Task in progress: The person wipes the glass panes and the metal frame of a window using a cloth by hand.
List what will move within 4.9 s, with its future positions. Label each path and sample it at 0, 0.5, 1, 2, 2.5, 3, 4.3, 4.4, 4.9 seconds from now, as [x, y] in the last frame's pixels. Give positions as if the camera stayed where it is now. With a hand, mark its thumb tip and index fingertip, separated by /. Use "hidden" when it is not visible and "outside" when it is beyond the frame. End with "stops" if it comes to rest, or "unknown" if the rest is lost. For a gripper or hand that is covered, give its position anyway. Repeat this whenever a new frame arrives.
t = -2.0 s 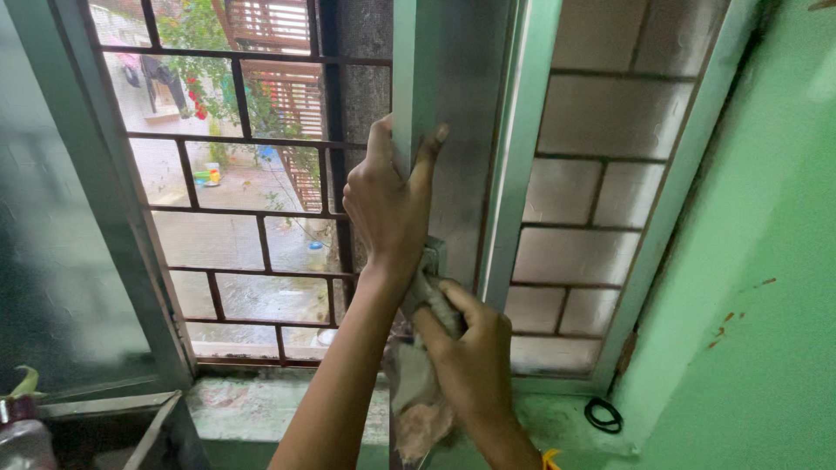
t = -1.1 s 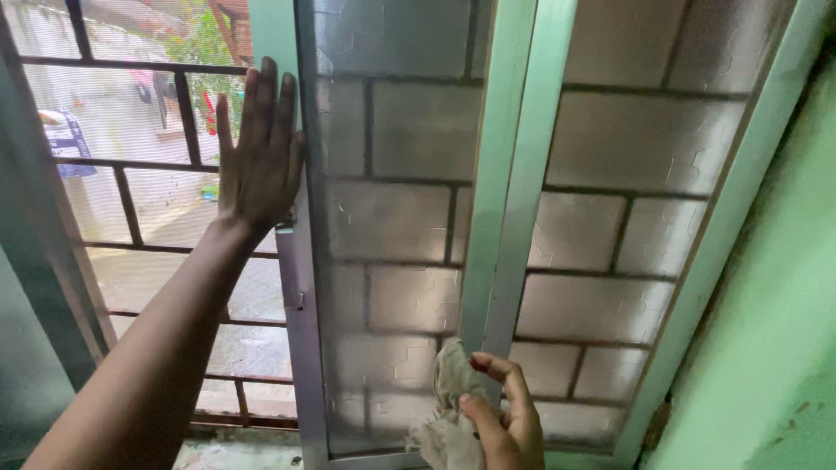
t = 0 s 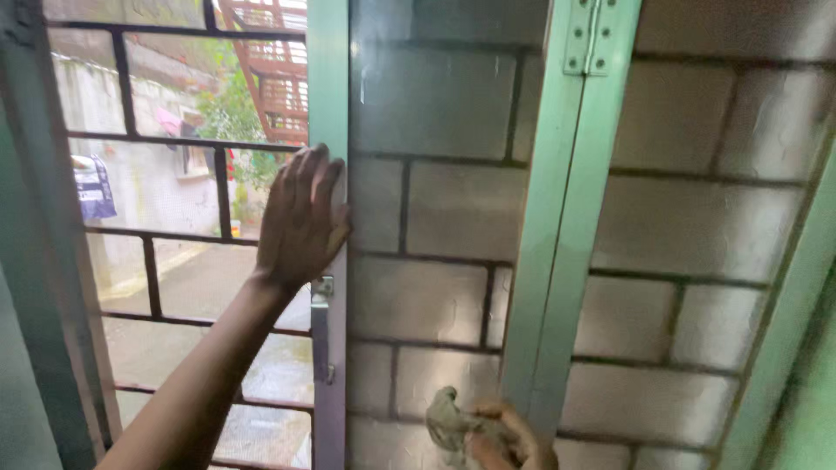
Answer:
grey cleaning cloth: [453, 428] outside outside [446, 21] outside outside [317, 166] [288, 98] [321, 62]
frosted window panel with handle: [438, 261] [426, 191] [432, 156] [420, 136] [410, 97] [418, 119] [445, 158] [445, 154] [443, 147]
left hand: [349, 209]/[333, 159] [344, 81]/[318, 7] [334, 87]/[323, 31] [312, 75]/[283, 19] [296, 72]/[279, 22] [303, 77]/[284, 28] [262, 76]/[340, 114] [251, 77]/[345, 114] [239, 81]/[342, 121]
right hand: [478, 429]/[476, 408] [367, 33]/outside [357, 46]/outside [447, 4]/outside outside outside [282, 143]/[279, 131] [297, 106]/[280, 82] [321, 59]/[314, 50]

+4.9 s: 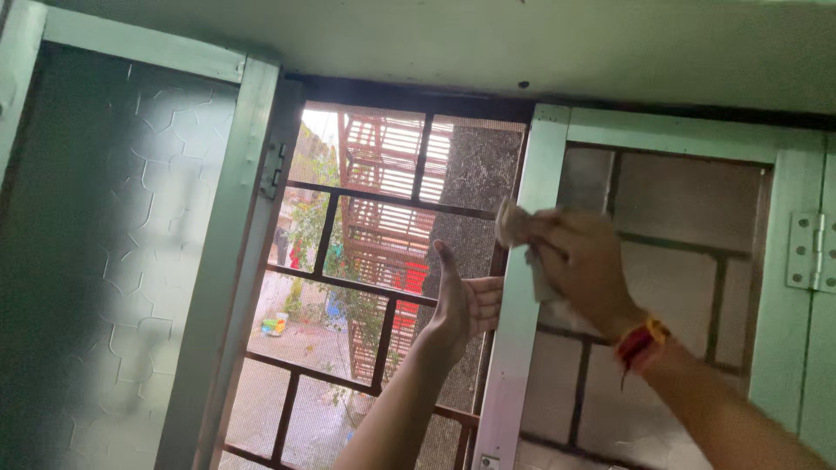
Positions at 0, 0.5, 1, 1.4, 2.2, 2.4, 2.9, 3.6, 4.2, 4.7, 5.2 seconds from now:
grey cleaning cloth: [525, 242] [531, 218] [502, 371] [537, 219] [534, 214] [542, 166] [530, 207] [481, 438] [518, 227] [529, 135] [603, 155]
frosted window panel with handle: [636, 333] [636, 342] [635, 344] [646, 351] [643, 354] [637, 353] [637, 358] [650, 363] [646, 356] [633, 342] [637, 332]
left hand: [437, 245]/[507, 282] [432, 246]/[507, 283] [427, 249]/[506, 280] [428, 253]/[506, 282] [487, 266]/[506, 291] [504, 266]/[511, 299] [491, 265]/[511, 288] [505, 289]/[511, 292] [483, 271]/[500, 295] [529, 177]/[532, 209] [542, 173]/[515, 208]
right hand: [526, 240]/[520, 231] [534, 204]/[528, 199] [505, 388]/[498, 371] [535, 196]/[537, 191] [532, 194]/[539, 191] [539, 133]/[547, 126] [531, 185]/[536, 187] [491, 461]/[480, 442] [525, 226]/[522, 221] [540, 137]/[532, 124] [607, 144]/[611, 126]

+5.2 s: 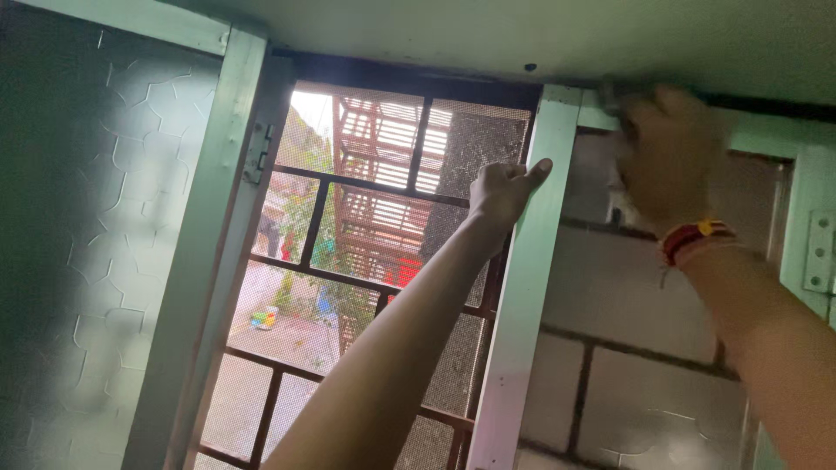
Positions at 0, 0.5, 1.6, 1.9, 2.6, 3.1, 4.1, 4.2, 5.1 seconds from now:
grey cleaning cloth: [617, 144] [634, 185] [715, 224] [574, 114] [539, 181] [512, 277] [527, 328] [503, 382] outside
frosted window panel with handle: [647, 333] [648, 340] [644, 341] [647, 345] [645, 360] [643, 361] [630, 461] outside outside
left hand: [550, 162]/[520, 198] [553, 160]/[530, 199] [551, 160]/[529, 180] [548, 161]/[532, 177] [516, 216]/[521, 234] [455, 286]/[516, 305] [481, 357]/[508, 363] [479, 353]/[502, 355] outside
right hand: [621, 132]/[626, 112] [641, 143]/[651, 119] [638, 152]/[657, 144] [578, 130]/[585, 122] [557, 192]/[535, 180] [525, 304]/[513, 286] [543, 355]/[527, 334] [523, 418]/[505, 390] outside

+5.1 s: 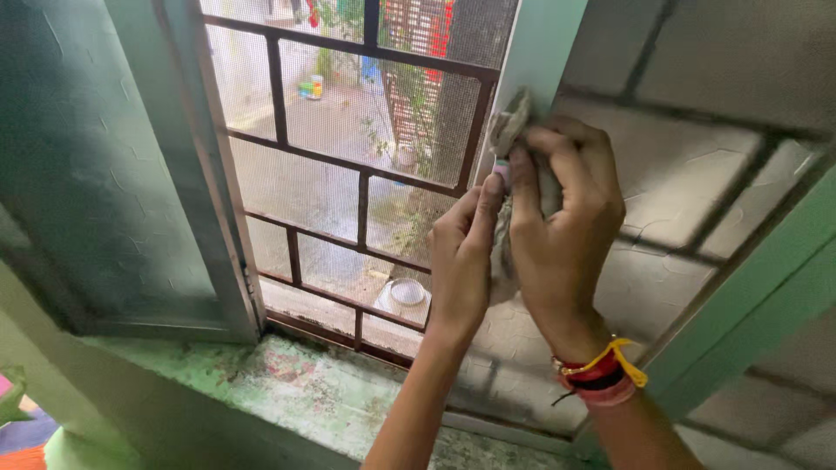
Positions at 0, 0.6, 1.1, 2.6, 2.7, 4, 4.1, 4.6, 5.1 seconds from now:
grey cleaning cloth: [519, 144] [500, 215] [501, 230] [490, 206] [492, 175] [465, 288] [464, 294] [454, 281] [435, 378]
frosted window panel with handle: [640, 222] [600, 211] [607, 193] [628, 159] [648, 155] [613, 198] [609, 208] [583, 232] [583, 229]
left hand: [492, 182]/[514, 194] [408, 187]/[501, 199] [402, 174]/[507, 207] [384, 173]/[500, 183] [397, 172]/[485, 208] [450, 251]/[447, 229] [448, 262]/[452, 244] [418, 251]/[470, 278] [457, 266]/[462, 292]
right hand: [522, 152]/[530, 145] [468, 225]/[523, 180] [469, 209]/[543, 199] [491, 205]/[552, 179] [500, 165]/[576, 157] [468, 307]/[476, 281] [459, 321]/[474, 284] [465, 302]/[453, 284] [457, 401]/[443, 387]

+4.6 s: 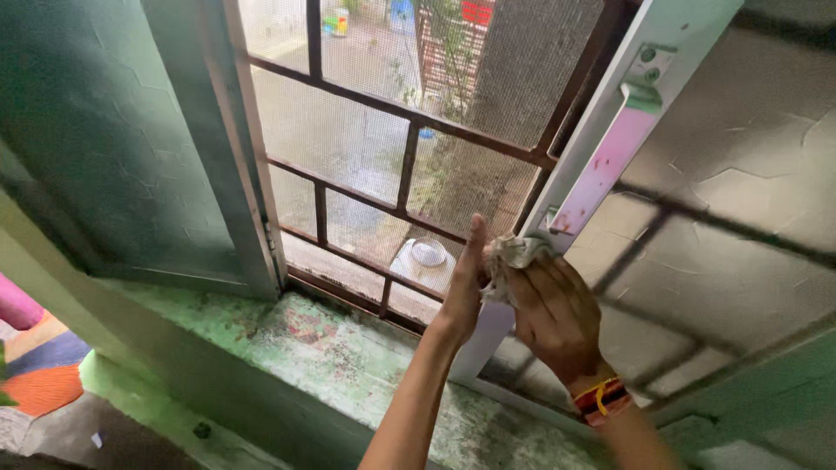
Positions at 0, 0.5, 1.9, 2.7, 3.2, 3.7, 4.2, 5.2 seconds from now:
grey cleaning cloth: [512, 261] [470, 359] [499, 282] [487, 278] [440, 357] [497, 288] [453, 330] [460, 377]
frosted window panel with handle: [692, 215] [696, 213] [678, 231] [707, 226] [624, 295] [622, 284] [627, 282] [646, 266]
left hand: [472, 222]/[527, 256] [518, 244]/[518, 274] [485, 240]/[521, 263] [444, 259]/[500, 287] [424, 318]/[457, 336] [451, 304]/[485, 328] [433, 302]/[462, 332] [464, 320]/[469, 346]
right hand: [523, 286]/[512, 265] [493, 386]/[478, 370] [503, 314]/[500, 278] [491, 323]/[487, 283] [442, 394]/[436, 369] [494, 297]/[499, 280] [454, 370]/[446, 348] [481, 401]/[455, 371]

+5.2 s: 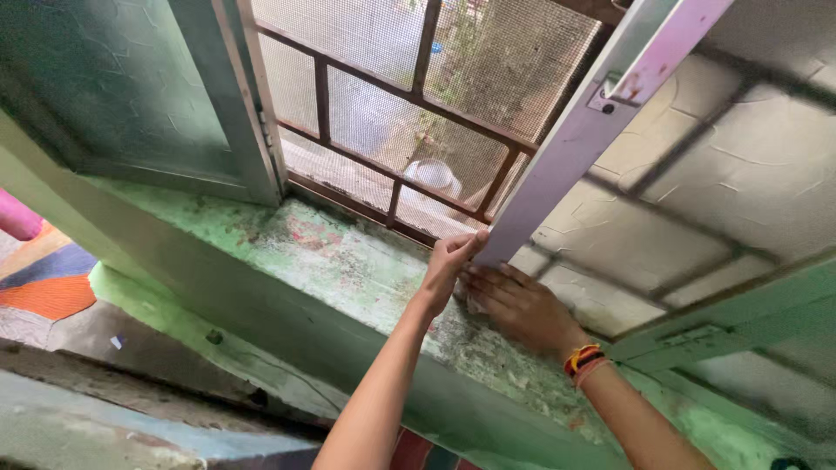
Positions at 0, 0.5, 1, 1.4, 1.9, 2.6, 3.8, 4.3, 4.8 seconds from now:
grey cleaning cloth: [470, 287] [567, 177] [470, 263] [467, 302] [518, 312] [567, 336] [504, 310] [574, 344] [494, 291]
frosted window panel with handle: [692, 170] [730, 162] [697, 168] [690, 164] [698, 166] [687, 179] [665, 190] [672, 183] [685, 177]
left hand: [479, 229]/[481, 257] [478, 232]/[471, 265] [461, 221]/[483, 248] [493, 262]/[494, 253] [498, 262]/[497, 252] [499, 264]/[489, 264] [475, 289]/[473, 270] [478, 292]/[474, 266] [475, 284]/[470, 269]
right hand: [490, 311]/[466, 281] [566, 197]/[580, 155] [477, 292]/[473, 262] [490, 323]/[469, 302] [537, 339]/[512, 317] [570, 361]/[567, 327] [516, 336]/[503, 316] [587, 367]/[577, 351] [483, 327]/[472, 308]

